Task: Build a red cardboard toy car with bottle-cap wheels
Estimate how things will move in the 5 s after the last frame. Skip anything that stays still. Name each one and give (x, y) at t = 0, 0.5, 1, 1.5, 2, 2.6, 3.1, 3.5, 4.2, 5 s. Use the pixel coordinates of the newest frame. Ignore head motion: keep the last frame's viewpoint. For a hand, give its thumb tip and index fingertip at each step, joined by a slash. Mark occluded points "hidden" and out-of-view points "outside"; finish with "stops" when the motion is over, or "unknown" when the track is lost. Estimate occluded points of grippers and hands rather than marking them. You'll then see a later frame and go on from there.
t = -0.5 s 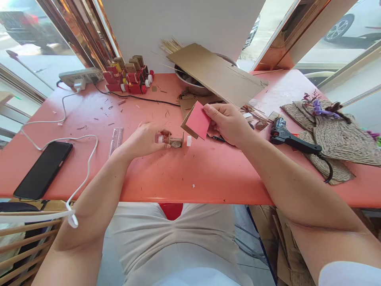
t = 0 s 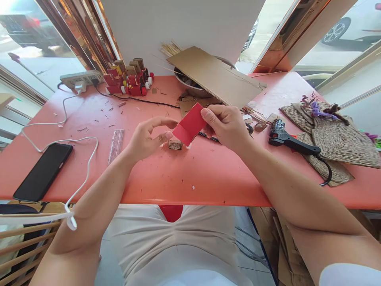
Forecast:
red and brown cardboard strip: (190, 125) (183, 141) (181, 144) (182, 144) (183, 145) (184, 140) (189, 132) (196, 127) (197, 131) (199, 125)
yellow axle block with white bottle-cap wheels: (175, 145) (175, 145) (175, 145) (175, 145) (175, 145) (175, 145) (175, 145) (173, 144) (174, 132) (175, 127)
left hand: (178, 134)/(178, 127) (179, 132)/(189, 138) (175, 129)/(182, 130) (182, 133)/(178, 131) (182, 132)/(176, 129) (179, 130)/(187, 133) (171, 124)/(177, 124) (168, 147)/(171, 142) (184, 144)/(173, 129) (181, 133)/(175, 126)
right hand: (200, 107)/(205, 127) (191, 129)/(189, 139) (188, 135)/(181, 134) (181, 157)/(186, 139) (181, 156)/(186, 141) (179, 153)/(184, 139) (191, 140)/(203, 124) (198, 129)/(210, 116) (192, 136)/(193, 129) (190, 133)/(197, 127)

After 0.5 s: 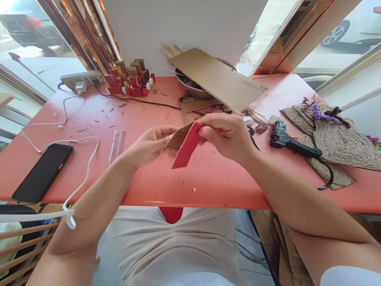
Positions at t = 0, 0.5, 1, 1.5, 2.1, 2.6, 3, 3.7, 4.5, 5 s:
red and brown cardboard strip: (185, 143) (183, 146) (184, 146) (184, 147) (185, 142) (191, 134) (197, 129) (199, 133) (200, 127) (193, 131)
yellow axle block with white bottle-cap wheels: (176, 146) (176, 146) (176, 146) (176, 146) (176, 146) (176, 146) (174, 145) (175, 133) (176, 129) (180, 130)
left hand: (181, 134)/(190, 140) (177, 131)/(183, 132) (184, 135)/(179, 132) (183, 135)/(177, 130) (180, 132)/(188, 135) (172, 126)/(178, 125) (168, 148)/(171, 144) (185, 146)/(174, 131) (183, 135)/(176, 127) (189, 136)/(186, 131)
right hand: (193, 131)/(190, 140) (190, 137)/(182, 136) (182, 159)/(187, 141) (182, 158)/(187, 143) (181, 155)/(186, 140) (193, 142)/(205, 126) (200, 131)/(212, 118) (193, 138)/(194, 130) (192, 135)/(199, 129) (184, 139)/(194, 133)

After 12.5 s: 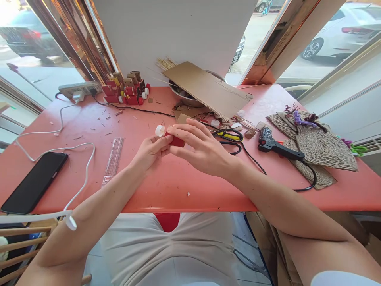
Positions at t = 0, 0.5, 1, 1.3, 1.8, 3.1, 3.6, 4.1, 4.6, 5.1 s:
red and brown cardboard strip: (176, 139) (172, 136) (172, 142) (173, 145) (173, 144) (147, 122) (146, 122) (159, 128) (161, 130) (161, 131)
yellow axle block with white bottle-cap wheels: (163, 132) (172, 130) (177, 134) (180, 139) (181, 138) (152, 116) (150, 115) (164, 122) stops
black-handled scissors: (226, 140) (226, 140) (226, 140) (226, 140) (226, 140) (219, 137) (205, 136) (194, 145) stops
left hand: (177, 135)/(171, 138) (172, 137)/(172, 134) (180, 142)/(178, 138) (182, 145)/(179, 141) (181, 142)/(180, 141) (147, 114)/(149, 115) (148, 116)/(148, 112) (162, 127)/(162, 121) (167, 130)/(166, 124) (165, 130)/(162, 121)
right hand: (175, 150)/(166, 150) (177, 142)/(176, 136) (176, 149)/(167, 129) (177, 151)/(165, 133) (177, 149)/(165, 134) (221, 140)/(222, 139) (191, 143)/(202, 144) (178, 151)/(192, 151) (182, 152)/(188, 152) (179, 150)/(190, 154)

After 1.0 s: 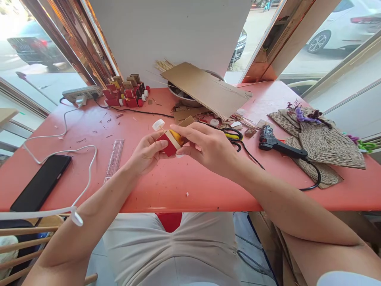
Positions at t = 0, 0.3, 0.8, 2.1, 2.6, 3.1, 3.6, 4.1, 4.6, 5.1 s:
red and brown cardboard strip: (169, 143) (170, 146) (170, 145) (145, 124) (144, 123) (156, 129) (158, 131) (158, 132) (160, 136) (161, 138)
yellow axle block with white bottle-cap wheels: (174, 135) (176, 139) (177, 139) (150, 118) (148, 117) (160, 124) (162, 125) (162, 126) (165, 130) (166, 132)
black-handled scissors: (232, 138) (232, 138) (232, 138) (217, 136) (201, 136) (190, 145) (189, 146) (189, 144) stops
left hand: (176, 143)/(175, 138) (178, 145)/(177, 142) (177, 142)/(177, 142) (144, 116)/(147, 117) (145, 118)/(146, 114) (158, 128)/(159, 123) (163, 131)/(163, 125) (161, 131)/(160, 122) (164, 136)/(162, 129) (163, 138)/(163, 132)
right hand: (173, 149)/(164, 130) (175, 152)/(162, 134) (174, 149)/(162, 135) (220, 139)/(222, 139) (188, 143)/(200, 144) (176, 151)/(190, 151) (181, 152)/(187, 153) (177, 150)/(188, 154) (177, 149)/(187, 152) (180, 148)/(187, 151)

